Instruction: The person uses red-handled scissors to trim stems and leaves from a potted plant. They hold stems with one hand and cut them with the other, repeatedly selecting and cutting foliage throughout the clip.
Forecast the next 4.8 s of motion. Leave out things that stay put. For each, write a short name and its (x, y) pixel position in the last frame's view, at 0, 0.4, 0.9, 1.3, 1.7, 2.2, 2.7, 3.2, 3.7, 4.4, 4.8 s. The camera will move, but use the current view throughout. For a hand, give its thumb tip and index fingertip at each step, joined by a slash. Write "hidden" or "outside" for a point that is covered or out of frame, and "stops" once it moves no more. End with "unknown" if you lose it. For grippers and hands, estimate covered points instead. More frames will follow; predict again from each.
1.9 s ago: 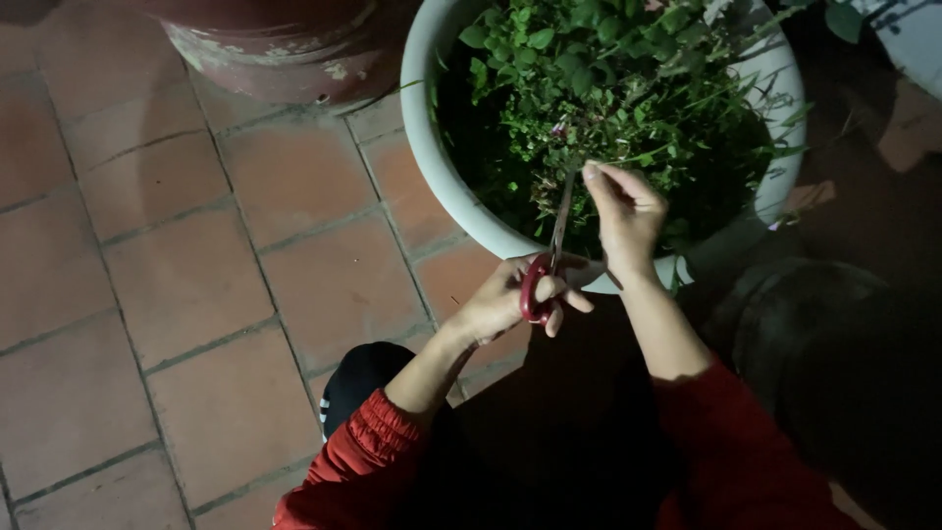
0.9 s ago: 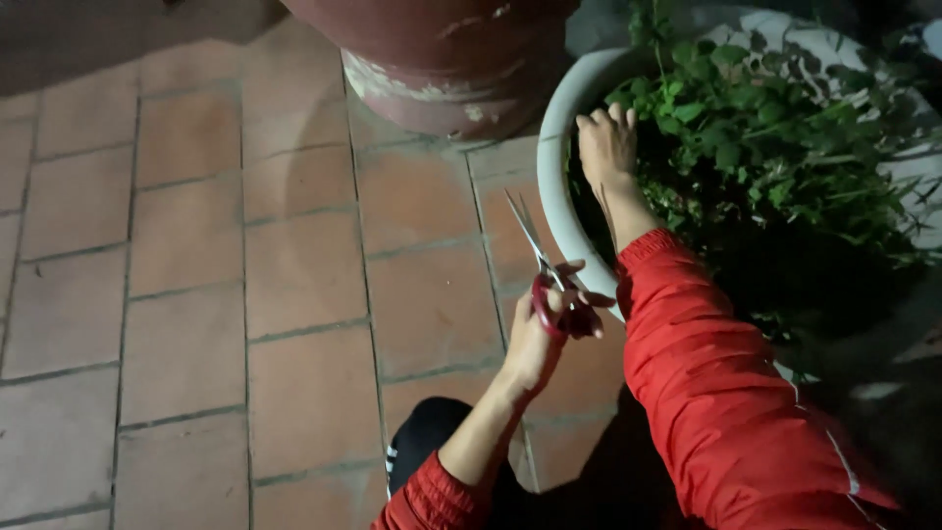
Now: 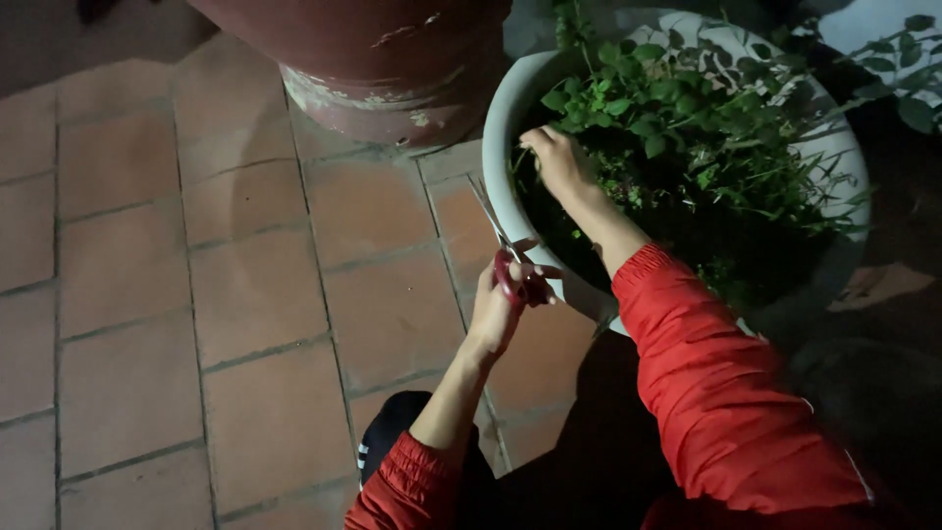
red-handled scissors: (511, 255) (530, 274) (615, 306) (626, 306) (619, 304) (612, 304) (621, 314) (617, 311) (633, 321) (607, 287) (664, 311)
long thin green stem: (520, 159) (619, 176) (747, 227) (735, 256) (741, 248) (727, 251) (724, 271) (736, 258) (707, 271) hidden hidden
left hand: (529, 264)/(538, 242) (545, 286)/(571, 272) (622, 322)/(636, 316) (647, 315)/(653, 332) (621, 332)/(643, 307) (627, 330)/(646, 314) (626, 345)/(653, 333) (619, 345)/(635, 334) (640, 356)/(661, 346) (621, 298)/(635, 293) (677, 350)/(698, 356)
right hand: (522, 136)/(521, 147) (648, 161)/(647, 169) (755, 233)/(757, 237) (735, 255)/(746, 258) (756, 249)/(760, 253) (732, 250)/(739, 255) (693, 252)/(704, 256) (705, 246)/(709, 236) (671, 258)/(687, 257) (695, 271)/(696, 248) (790, 209)/(808, 190)

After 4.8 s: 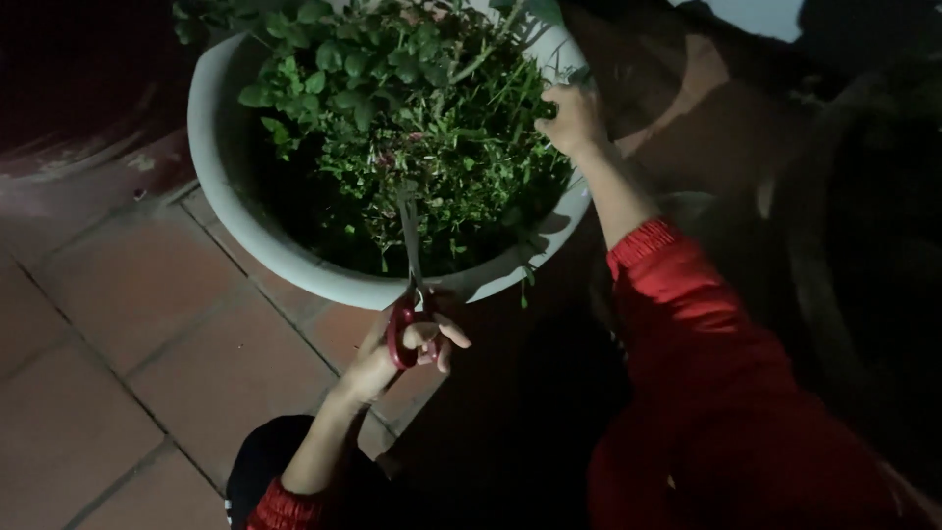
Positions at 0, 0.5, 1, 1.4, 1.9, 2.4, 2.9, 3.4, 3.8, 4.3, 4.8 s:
red-handled scissors: (417, 294) (400, 299) (395, 304) (376, 314) (379, 326) (394, 330) (407, 320) (408, 323) (400, 316) (375, 286) (368, 299)
green sprig with narrow leaves: hidden (521, 105) (525, 88) (528, 83) (504, 111) (513, 125) (441, 217) (448, 229) (460, 215) hidden hidden
left hand: (438, 330)/(467, 321) (416, 337)/(441, 308) (417, 340)/(447, 354) (393, 352)/(415, 328) (393, 365)/(417, 329) (411, 390)/(436, 332) (412, 372)/(437, 320) (427, 353)/(444, 332) (426, 336)/(443, 325) (387, 309)/(414, 272) (375, 329)/(405, 287)
right hand: (535, 119)/(542, 95) (518, 121)/(529, 125) (523, 100)/(539, 109) (519, 75)/(519, 84) (497, 97)/(495, 102) (507, 106)/(503, 118) (410, 231)/(410, 219) (410, 228)/(406, 218) (418, 216)/(416, 215) (540, 248)/(549, 228) (508, 273)/(514, 264)

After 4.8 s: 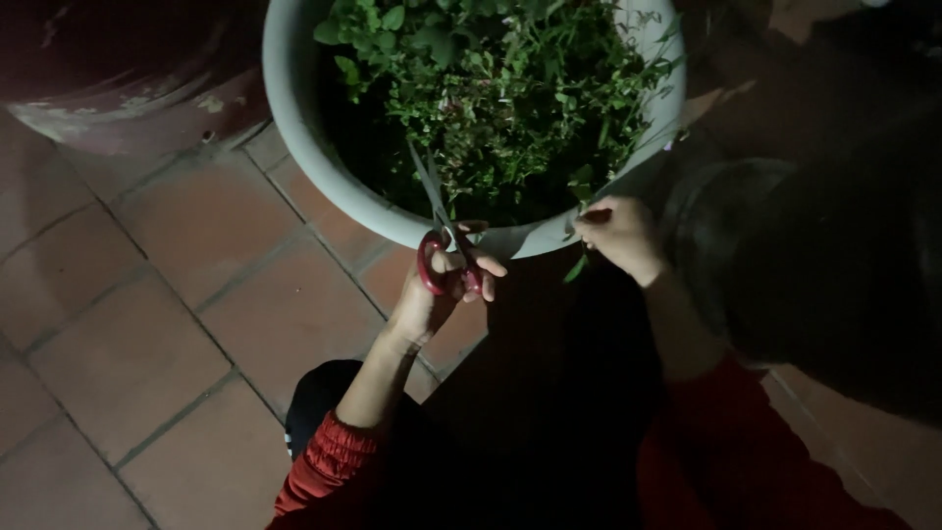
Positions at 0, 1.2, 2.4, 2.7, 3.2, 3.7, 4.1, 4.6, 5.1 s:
red-handled scissors: (449, 236) (430, 247) (473, 266) (470, 261) (479, 264) (472, 259) (489, 266) (476, 250) (492, 262)
long leafy green stalk: (583, 224) (555, 218) (546, 194) (540, 188) (533, 173) (536, 165) (523, 183) (550, 173) (522, 179)
left hand: (457, 264)/(483, 227) (445, 280)/(464, 246) (483, 316)/(510, 257) (487, 298)/(509, 254) (489, 305)/(503, 256) (482, 294)/(501, 269) (501, 308)/(509, 286) (495, 290)/(507, 272) (509, 297)/(518, 297)
right hand: (575, 226)/(581, 218) (549, 204)/(543, 207) (568, 203)/(557, 201) (573, 203)/(561, 201) (556, 184)/(546, 182) (547, 170)/(543, 173) (526, 192)/(535, 184) (556, 156)/(558, 155) (524, 172)/(536, 169)

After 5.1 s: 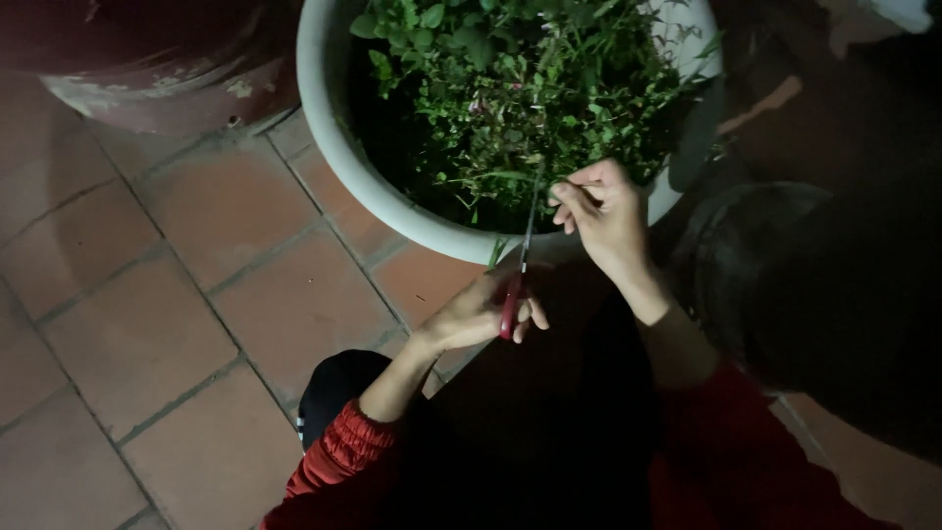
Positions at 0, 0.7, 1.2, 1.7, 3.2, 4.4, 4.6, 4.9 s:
red-handled scissors: (521, 272) (506, 238) (521, 241) (523, 249) (513, 268) (485, 272) (490, 269) (506, 272)
small leafy green sprig: hidden hidden (698, 65) (699, 60) (632, 122) (569, 145) (589, 125) (557, 154)
left hand: (536, 310)/(545, 310) (525, 248)/(545, 246) (541, 265)/(560, 307) (546, 269)/(558, 252) (541, 308)/(559, 285) (502, 287)/(520, 279) (511, 293)/(530, 278) (529, 307)/(526, 274)
right hand: (558, 183)/(570, 181) (744, 83)/(736, 71) (678, 82)/(684, 81) (694, 96)/(691, 105) (629, 106)/(613, 114) (585, 152)/(575, 156) (605, 134)/(591, 140) (571, 157)/(562, 161)

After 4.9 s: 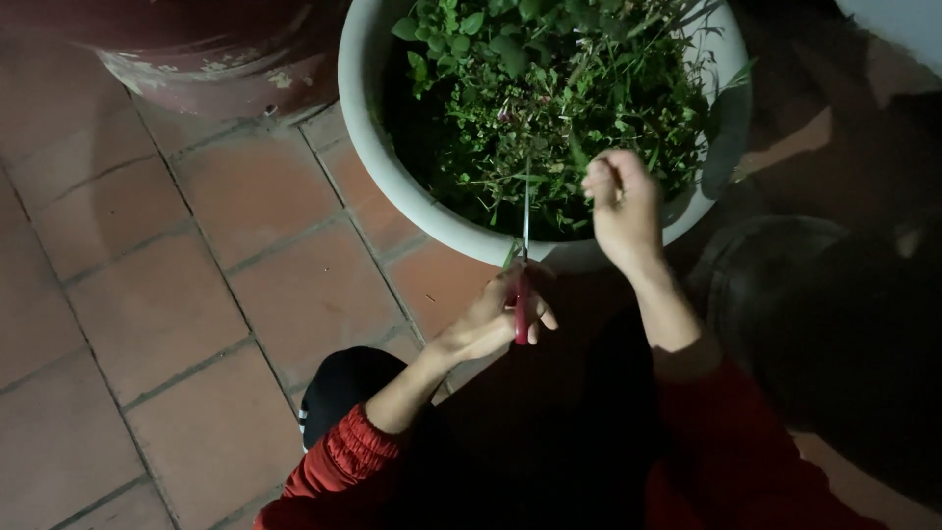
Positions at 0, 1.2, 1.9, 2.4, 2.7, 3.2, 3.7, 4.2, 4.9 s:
red-handled scissors: (524, 271) (526, 251) (494, 258) (504, 261) (511, 257) (514, 266) (526, 268) (509, 242) (518, 252)
small leafy green sprig: (586, 159) (613, 175) hidden hidden hidden hidden hidden hidden hidden
grass-like green shoot: hidden hidden (649, 52) (717, 39) (663, 88) (564, 155) (552, 195) hidden hidden
left hand: (544, 307)/(544, 276) (548, 279)/(556, 272) (510, 273)/(529, 270) (524, 281)/(537, 275) (533, 280)/(554, 275) (534, 306)/(526, 299) (543, 307)/(534, 300) (541, 255)/(544, 255) (550, 269)/(554, 270)
right hand: (599, 163)/(589, 167) (588, 166)/(591, 165) (652, 54)/(657, 51) (718, 55)/(712, 54) (684, 81)/(677, 85) (564, 183)/(564, 175) (561, 197)/(561, 193) (604, 178)/(601, 160) (732, 90)/(727, 94)

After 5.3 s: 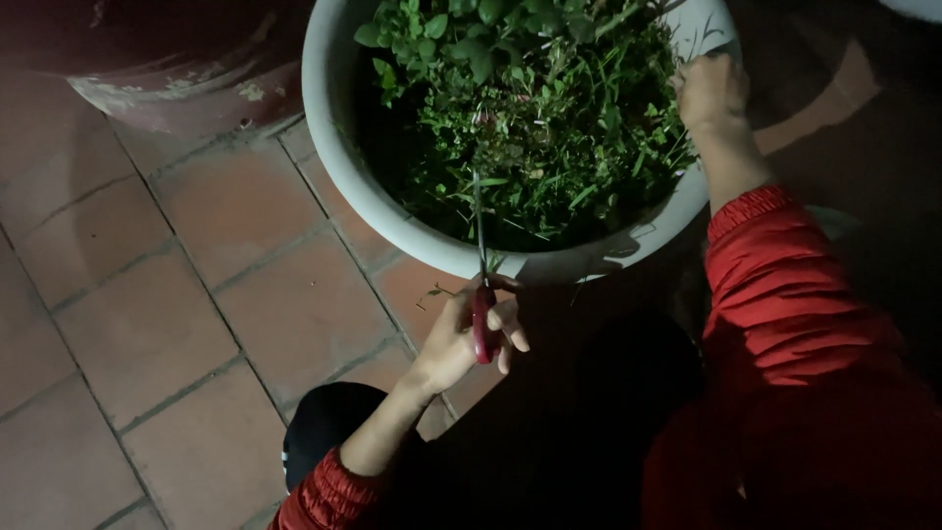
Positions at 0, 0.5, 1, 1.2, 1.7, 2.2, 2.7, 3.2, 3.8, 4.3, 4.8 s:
red-handled scissors: (484, 283) (474, 286) (480, 299) (491, 304) (501, 302) (498, 301) (495, 298) (504, 307) (485, 297) (477, 298) (465, 298)
grass-like green shoot: (701, 59) (716, 67) (760, 29) (627, 140) (535, 213) (536, 215) (560, 214) (570, 225) hidden hidden hidden
left hand: (510, 300)/(524, 293) (498, 313)/(512, 305) (477, 291)/(521, 311) (511, 363)/(530, 312) (519, 353)/(536, 308) (512, 342)/(536, 307) (519, 330)/(533, 306) (523, 345)/(542, 324) (511, 319)/(525, 305) (496, 311)/(523, 312) (493, 314)/(508, 316)
right hand: (686, 91)/(687, 86) (706, 87)/(694, 90) (725, 53)/(708, 46) (626, 141)/(625, 136) (531, 214)/(531, 210) (538, 209)/(537, 203) (545, 201)/(559, 202) (539, 214)/(553, 208) (565, 196)/(578, 206) (598, 125)/(619, 108) (618, 96)/(609, 100)

